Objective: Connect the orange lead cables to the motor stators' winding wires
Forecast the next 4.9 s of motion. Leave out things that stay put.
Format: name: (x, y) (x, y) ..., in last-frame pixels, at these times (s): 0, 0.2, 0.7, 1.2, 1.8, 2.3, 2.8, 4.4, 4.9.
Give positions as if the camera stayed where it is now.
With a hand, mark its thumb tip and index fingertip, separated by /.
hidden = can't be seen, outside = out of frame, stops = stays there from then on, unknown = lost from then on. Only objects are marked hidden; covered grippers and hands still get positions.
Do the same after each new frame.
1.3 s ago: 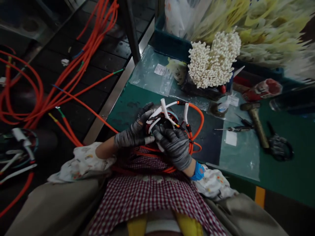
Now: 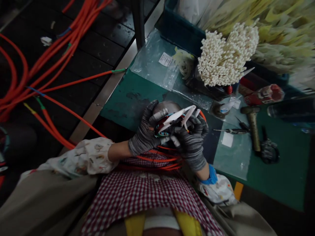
motor stator with orange cables and white sleeves: (172, 125) (176, 125) (185, 123) (187, 124) (166, 113) (162, 109) (162, 106) (161, 106) (160, 104)
white tying string: hidden hidden hidden hidden (174, 134) (174, 134) (164, 119) (172, 127) (161, 122)
left hand: (171, 138)/(165, 113) (172, 132)/(174, 109) (179, 130)/(194, 108) (181, 129)/(196, 109) (164, 121)/(171, 94) (158, 123)/(159, 117) (160, 119)/(159, 117) (160, 121)/(159, 118) (159, 120)/(162, 118)
right hand: (171, 133)/(172, 127) (177, 132)/(177, 127) (183, 131)/(184, 130) (185, 130)/(183, 124) (168, 123)/(170, 121) (175, 122)/(171, 112) (163, 118)/(168, 122) (193, 132)/(197, 140) (158, 110)/(161, 112)

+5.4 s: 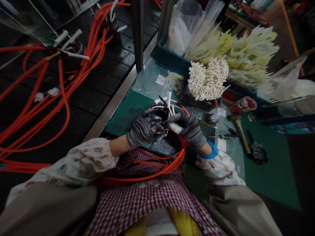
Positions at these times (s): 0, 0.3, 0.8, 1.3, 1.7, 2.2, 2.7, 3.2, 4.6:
motor stator with orange cables and white sleeves: (161, 118) (161, 118) (159, 118) (159, 118) (153, 121) (152, 119) (154, 119) stops
white tying string: hidden hidden hidden hidden hidden hidden (172, 134) (156, 143) (155, 130)
left hand: (161, 131)/(162, 130) (160, 132)/(163, 129) (160, 131)/(162, 130) (148, 122)/(154, 125) (143, 132)/(146, 128) (152, 131)/(147, 128) (150, 134)/(149, 126) stops
right hand: (166, 124)/(167, 123) (163, 133)/(162, 131) (160, 123)/(157, 126) (161, 115)/(160, 106) (177, 98)/(178, 91) (186, 88)/(186, 87) (196, 114)/(201, 119) (162, 161)/(163, 161) (150, 138)/(150, 136)

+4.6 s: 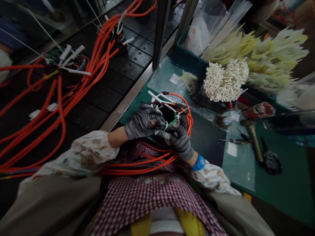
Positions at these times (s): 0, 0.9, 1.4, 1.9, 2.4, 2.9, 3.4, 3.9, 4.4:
motor stator with orange cables and white sleeves: (166, 117) (162, 116) (163, 116) (169, 135) (176, 134) (181, 128) (184, 123) (183, 125) (176, 127)
small white glue bottle: (229, 119) (230, 117) (181, 138) (177, 150) (189, 149) (201, 142) (204, 138) (233, 114) (235, 121)
white tying string: (166, 127) (159, 130) (159, 130) (166, 158) (169, 156) (180, 151) (187, 149) (176, 151) (163, 151)
left hand: (161, 129)/(161, 123) (148, 108)/(149, 107) (164, 108)/(161, 103) (161, 139)/(165, 118) (172, 136)/(181, 118) unknown
right hand: (161, 134)/(161, 131) (224, 119)/(229, 119) (179, 142)/(180, 135) (170, 149)/(168, 146) (181, 146)/(179, 143) (192, 140)/(191, 141) (197, 136)/(196, 137) (229, 119)/(232, 110) (184, 139)/(183, 141)

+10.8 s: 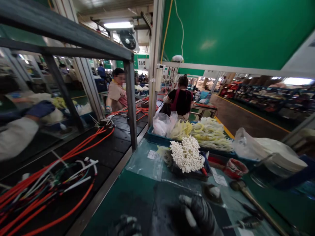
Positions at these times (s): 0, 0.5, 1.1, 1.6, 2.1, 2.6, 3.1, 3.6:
right hand: (188, 208)/(180, 198) (187, 208)/(181, 199) (187, 206)/(179, 199) (183, 210)/(175, 203) (182, 208)/(174, 205) stops

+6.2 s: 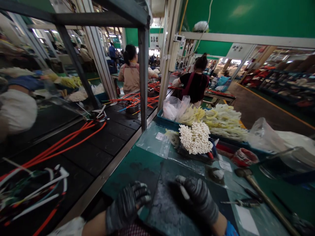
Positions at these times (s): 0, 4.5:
left hand: (142, 200)/(150, 200) (128, 155)/(123, 157)
right hand: (183, 183)/(177, 180) (152, 189)/(149, 179)

